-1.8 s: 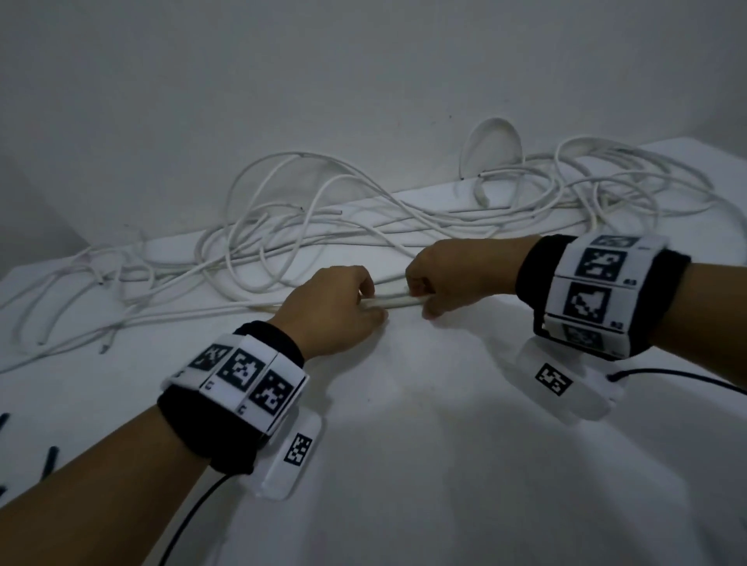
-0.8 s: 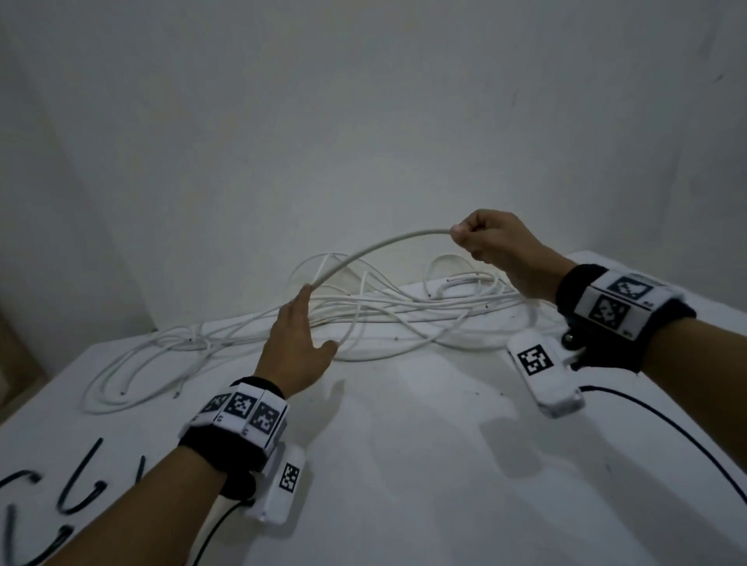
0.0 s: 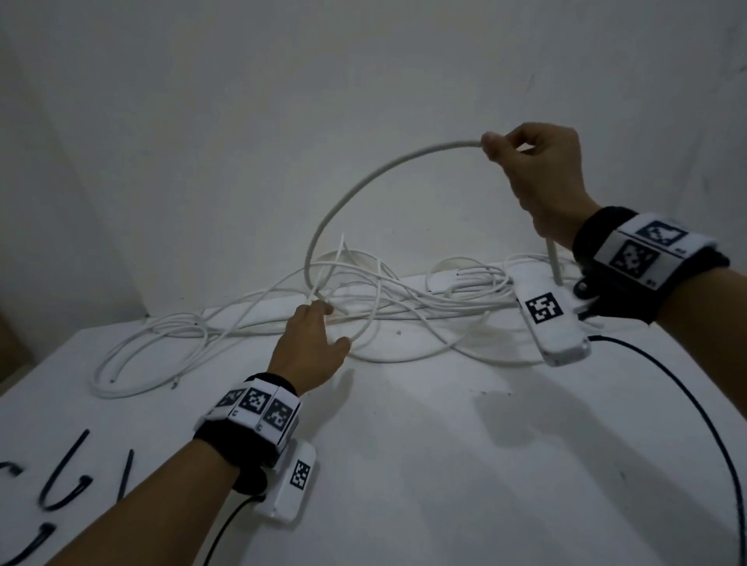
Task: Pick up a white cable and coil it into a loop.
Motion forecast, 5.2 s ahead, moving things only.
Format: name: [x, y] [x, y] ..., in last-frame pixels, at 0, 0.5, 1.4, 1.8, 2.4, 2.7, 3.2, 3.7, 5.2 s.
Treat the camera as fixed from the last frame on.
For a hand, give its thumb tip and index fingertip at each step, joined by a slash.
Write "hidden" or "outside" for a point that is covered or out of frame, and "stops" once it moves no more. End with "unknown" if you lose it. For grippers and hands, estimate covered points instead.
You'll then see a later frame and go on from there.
thick white cable: [391, 165] [408, 124] [445, 114] [444, 130] [459, 165] [480, 134] [445, 269] [462, 227] [540, 127]
left hand: [347, 336]/[331, 309] [335, 268]/[287, 226] [296, 238]/[301, 260] [290, 251]/[299, 258] [269, 258]/[278, 252] [287, 249]/[295, 248] [310, 238]/[312, 244] [307, 193]/[325, 206] [348, 219]/[346, 313]
right hand: [483, 129]/[489, 159] [525, 102]/[534, 139] [552, 194]/[573, 225] [546, 148]/[570, 157] [595, 225]/[621, 250] [631, 232]/[646, 264] [571, 214]/[574, 229] [608, 274]/[601, 285] [541, 289]/[507, 317]

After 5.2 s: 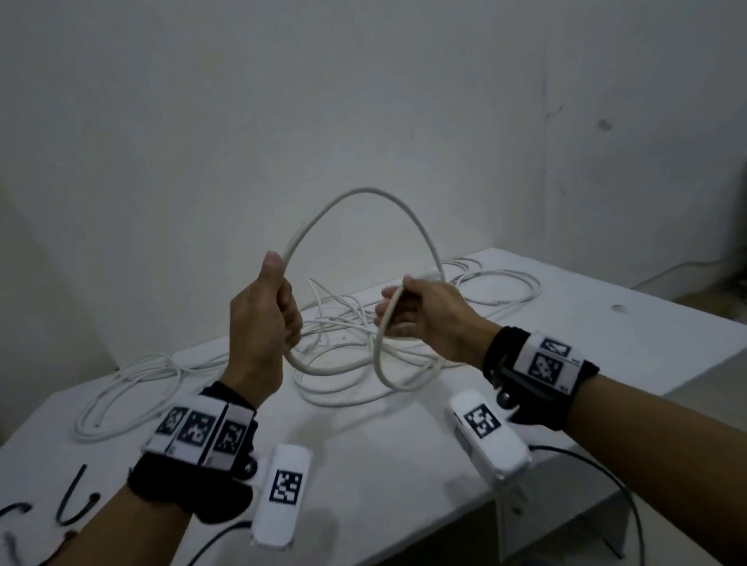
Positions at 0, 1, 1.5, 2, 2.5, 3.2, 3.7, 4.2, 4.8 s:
thick white cable: [368, 190] [361, 311] [383, 210] [330, 296] [357, 245] [364, 356] [366, 364] [392, 362] [373, 373]
left hand: [272, 252]/[278, 303] [308, 310]/[335, 329] [279, 223]/[295, 251] [280, 263]/[302, 299] [273, 214]/[292, 244] [285, 282]/[288, 308] [290, 294]/[293, 315] [313, 302]/[304, 322] [353, 328]/[340, 352]
right hand: [403, 277]/[385, 296] [353, 218]/[347, 222] [321, 330]/[327, 348] [331, 201]/[305, 209] [260, 264]/[247, 272] [443, 385]/[467, 360] [476, 362]/[479, 347] [458, 300]/[451, 283] [376, 291]/[360, 280]

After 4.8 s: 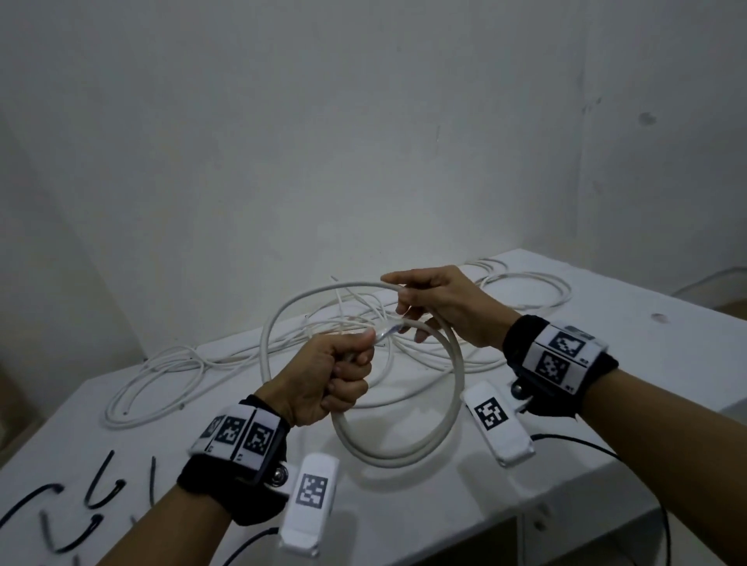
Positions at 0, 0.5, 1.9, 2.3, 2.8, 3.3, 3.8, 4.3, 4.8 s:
thick white cable: [391, 379] [399, 377] [397, 369] [403, 357] [404, 347] [392, 360] [340, 311] [358, 314] [370, 344]
left hand: [372, 332]/[358, 356] [377, 309]/[362, 320] [372, 304]/[335, 303] [377, 317]/[366, 320] [363, 304]/[336, 272] [371, 282]/[381, 282] [279, 272]/[282, 294] [297, 281]/[311, 289] [320, 302]/[329, 314]
right hand: [397, 294]/[380, 282] [397, 288]/[383, 292] [367, 278]/[363, 287] [359, 283]/[358, 288] [375, 274]/[373, 279] [358, 283]/[364, 272] [380, 370]/[374, 369] [395, 349]/[383, 346] [398, 378]/[379, 364]

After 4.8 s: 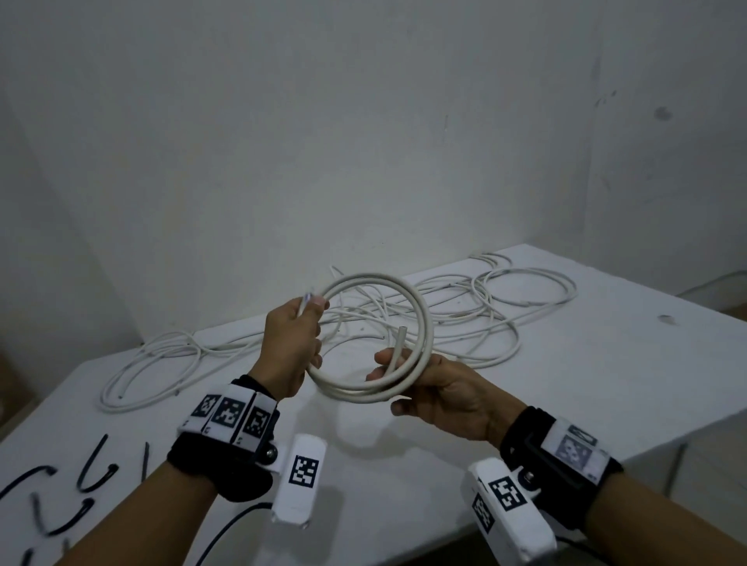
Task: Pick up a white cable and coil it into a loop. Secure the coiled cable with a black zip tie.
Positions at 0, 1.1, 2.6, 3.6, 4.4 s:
thick white cable: [369, 337] [383, 403] [82, 436] [271, 389] [393, 385]
black zip tie: hidden hidden [150, 542] [309, 468] [380, 308]
left hand: [319, 293]/[328, 305] [391, 333]/[352, 306] [76, 353]/[66, 382] [275, 313]/[276, 340] [397, 294]/[396, 321]
right hand: [397, 373]/[377, 359] [375, 329]/[363, 319] [218, 467]/[219, 453] [359, 474]/[350, 470] [420, 337]/[418, 333]

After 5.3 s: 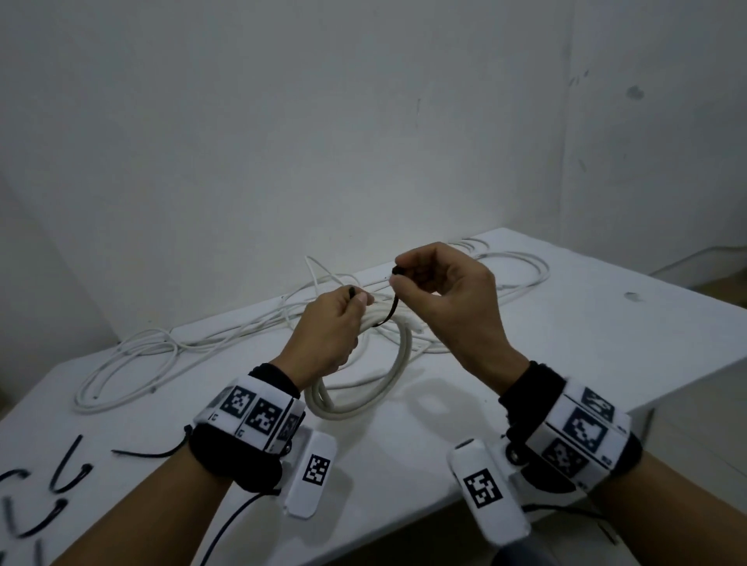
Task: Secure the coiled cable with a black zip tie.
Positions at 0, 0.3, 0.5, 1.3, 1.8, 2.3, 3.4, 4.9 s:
thick white cable: [360, 364] [359, 355] [365, 356] [378, 364] [373, 377] [378, 379] [408, 367] [505, 380]
black zip tie: [390, 313] [385, 330] [390, 326] [401, 333] [406, 326] [405, 334] [402, 255] [490, 324]
left hand: [364, 289]/[375, 307] [371, 287]/[373, 319] [379, 292]/[377, 325] [388, 307]/[384, 338] [386, 298]/[378, 337] [410, 293]/[405, 306] [414, 272]/[418, 292] [441, 366]/[432, 342]
right hand: [394, 279]/[400, 267] [381, 294]/[380, 288] [387, 286]/[380, 280] [387, 312]/[385, 309] [393, 289]/[394, 292] [387, 290]/[403, 298] [387, 201]/[407, 217] [515, 336]/[536, 351]

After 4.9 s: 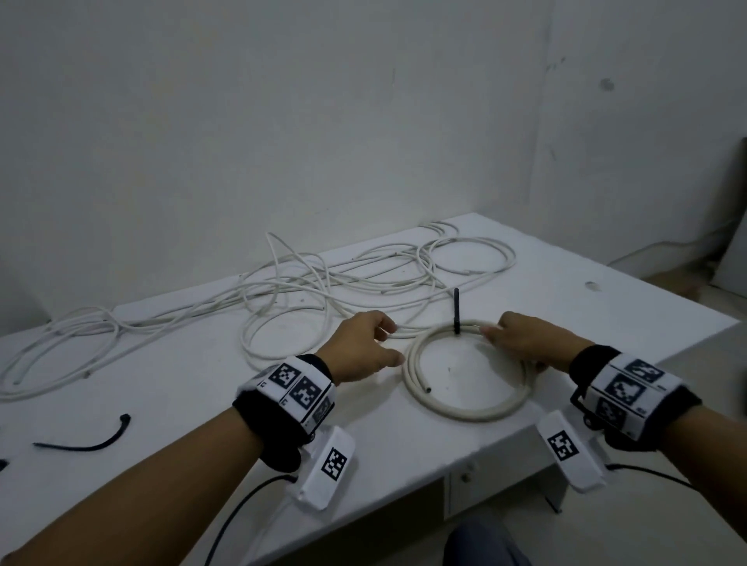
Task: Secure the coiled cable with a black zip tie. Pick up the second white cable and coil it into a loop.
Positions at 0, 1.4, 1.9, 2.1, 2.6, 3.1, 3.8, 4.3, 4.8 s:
thin white cable: hidden [330, 294] [358, 175] [380, 168] [397, 118] [380, 148] [349, 251] [355, 291] [363, 271]
left hand: [405, 353]/[396, 327] [290, 287]/[286, 260] [258, 179]/[263, 201] [281, 210]/[280, 226] [265, 129]/[274, 173] [303, 230]/[318, 236] [272, 226]/[282, 232] [323, 224]/[324, 238] [299, 250]/[305, 242]
right hand: [480, 323]/[499, 338] [352, 305]/[364, 304] [468, 203]/[473, 205] [483, 180]/[494, 200] [518, 162]/[525, 173] [442, 148]/[469, 174] [373, 249]/[388, 274] [338, 234]/[354, 251] [381, 204]/[381, 228]

